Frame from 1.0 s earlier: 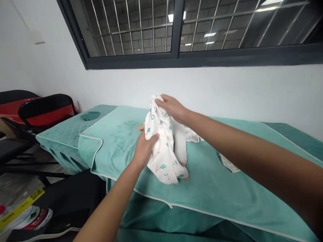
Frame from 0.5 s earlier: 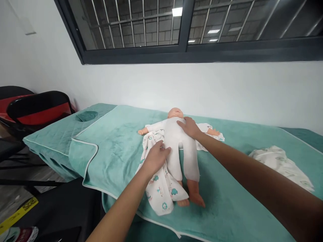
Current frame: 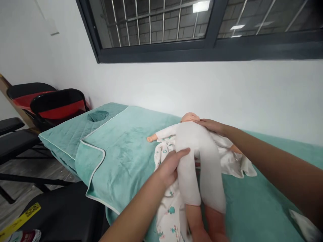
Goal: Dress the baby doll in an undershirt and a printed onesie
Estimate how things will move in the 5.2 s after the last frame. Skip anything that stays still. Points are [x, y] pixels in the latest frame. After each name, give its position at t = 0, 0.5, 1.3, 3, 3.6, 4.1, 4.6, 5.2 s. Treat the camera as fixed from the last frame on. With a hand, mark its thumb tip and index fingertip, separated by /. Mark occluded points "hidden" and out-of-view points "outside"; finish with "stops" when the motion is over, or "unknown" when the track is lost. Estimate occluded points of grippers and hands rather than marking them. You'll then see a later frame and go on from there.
baby doll: [196, 145] [146, 119] [148, 123] stops
white garment with teal print: [169, 195] [169, 195] [187, 184] [70, 200] [70, 211] [70, 232] stops
white printed footed garment: [304, 225] [304, 225] [304, 225] [304, 225] [304, 225] outside [275, 198] [224, 186]
left hand: [191, 149]/[194, 150] [138, 121]/[145, 127] [177, 161]/[191, 147] [66, 212]/[60, 206] unknown
right hand: [194, 119]/[193, 123] [155, 107]/[156, 105] [201, 148]/[203, 148] [171, 205]/[166, 195] [271, 233]/[250, 223] outside [260, 221]/[254, 228] [299, 206]/[294, 193]

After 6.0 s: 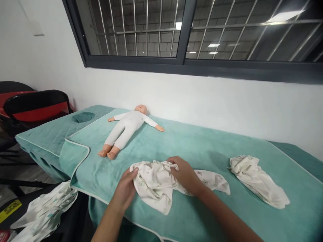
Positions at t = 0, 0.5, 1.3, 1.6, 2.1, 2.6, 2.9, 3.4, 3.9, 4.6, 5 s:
white printed footed garment: [161, 182] [204, 195] [302, 198] outside outside stops
white long-sleeved wrap undershirt: [257, 179] [257, 179] hidden hidden [206, 166] [188, 160] [181, 167] [173, 177] [206, 174] [184, 219] [191, 190]
left hand: [140, 167]/[146, 164] [187, 195]/[175, 161] [233, 148]/[249, 151] [280, 179]/[275, 180] [196, 166]/[188, 153] [165, 151]/[164, 149] [167, 155]/[170, 156] [161, 171]/[161, 174] [181, 184]/[185, 174] [180, 168]/[184, 163] [180, 176]/[187, 159]
right hand: [174, 168]/[167, 164] [223, 176]/[209, 170] unknown

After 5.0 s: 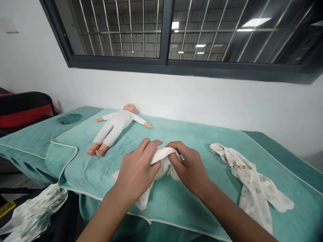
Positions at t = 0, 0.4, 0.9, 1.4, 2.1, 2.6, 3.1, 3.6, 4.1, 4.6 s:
white long-sleeved wrap undershirt: [161, 165] [167, 165] [172, 166] [173, 165] [165, 150] [164, 152] [165, 151] [164, 152] [160, 148] [158, 148]
left hand: [156, 158]/[162, 144] [142, 154]/[155, 149] [132, 150]/[141, 136] [130, 154]/[132, 155] [148, 126]/[146, 124] [156, 139]/[156, 135] [157, 134]/[155, 130] [157, 135]/[156, 133] [138, 133]/[140, 131] [125, 133]/[130, 129]
right hand: [171, 154]/[164, 154] [188, 150]/[178, 147] [207, 149]/[196, 141] [224, 157]/[210, 152] [190, 134]/[186, 132] [167, 141]/[169, 136] [171, 135]/[172, 133] [169, 137]/[171, 134] [160, 142]/[164, 136] [155, 145]/[158, 138]

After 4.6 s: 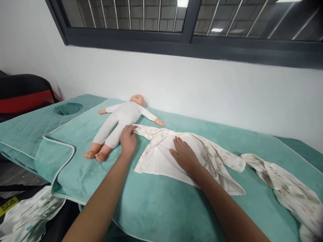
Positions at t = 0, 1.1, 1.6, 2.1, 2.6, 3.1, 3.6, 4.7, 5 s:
white long-sleeved wrap undershirt: [174, 156] [177, 157] [183, 160] [182, 160] [182, 159] [182, 159] [183, 158] [185, 158] [185, 159]
left hand: [133, 133]/[139, 128] [139, 142]/[143, 142] [138, 143]/[142, 143] [138, 143]/[142, 143] [138, 143]/[143, 143] [137, 142]/[142, 140] [137, 141]/[142, 138] [138, 141]/[137, 142] [137, 151]/[135, 148]
right hand: [171, 150]/[173, 141] [172, 145]/[176, 137] [210, 166]/[208, 157] [233, 156]/[229, 159] [217, 151]/[215, 151] [187, 156]/[185, 148] [161, 141]/[161, 137] [162, 141]/[164, 136] [163, 141]/[164, 139]

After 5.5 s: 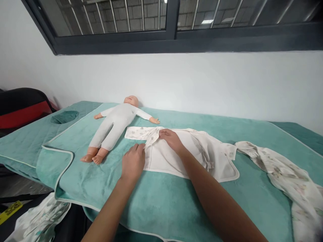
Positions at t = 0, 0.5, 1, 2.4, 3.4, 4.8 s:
left hand: [141, 150]/[144, 146] [138, 145]/[138, 143] [158, 158]/[155, 147] [153, 173]/[159, 175] [152, 171]/[155, 175] [151, 171]/[155, 177]
right hand: [160, 134]/[158, 133] [156, 140]/[153, 132] [165, 138]/[162, 134] [159, 143]/[161, 137] [157, 175]/[152, 163] [175, 146]/[180, 137]

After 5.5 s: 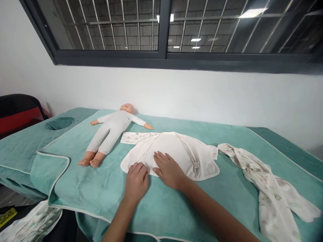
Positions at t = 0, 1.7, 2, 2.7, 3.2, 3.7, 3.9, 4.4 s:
baby doll: [118, 122] [113, 121] [109, 117] [156, 130] [176, 148] [174, 149] stops
white long-sleeved wrap undershirt: [170, 155] [170, 155] [170, 155] [170, 155] [170, 155] [158, 166] [158, 166] [159, 164]
left hand: [144, 170]/[147, 176] [104, 129]/[106, 130] [105, 124]/[112, 128] [149, 141]/[151, 137] [169, 161]/[169, 157] [155, 147]/[158, 145] [155, 148]/[158, 144] [143, 138]/[144, 137]
right hand: [155, 168]/[152, 157] [126, 113]/[132, 115] unknown

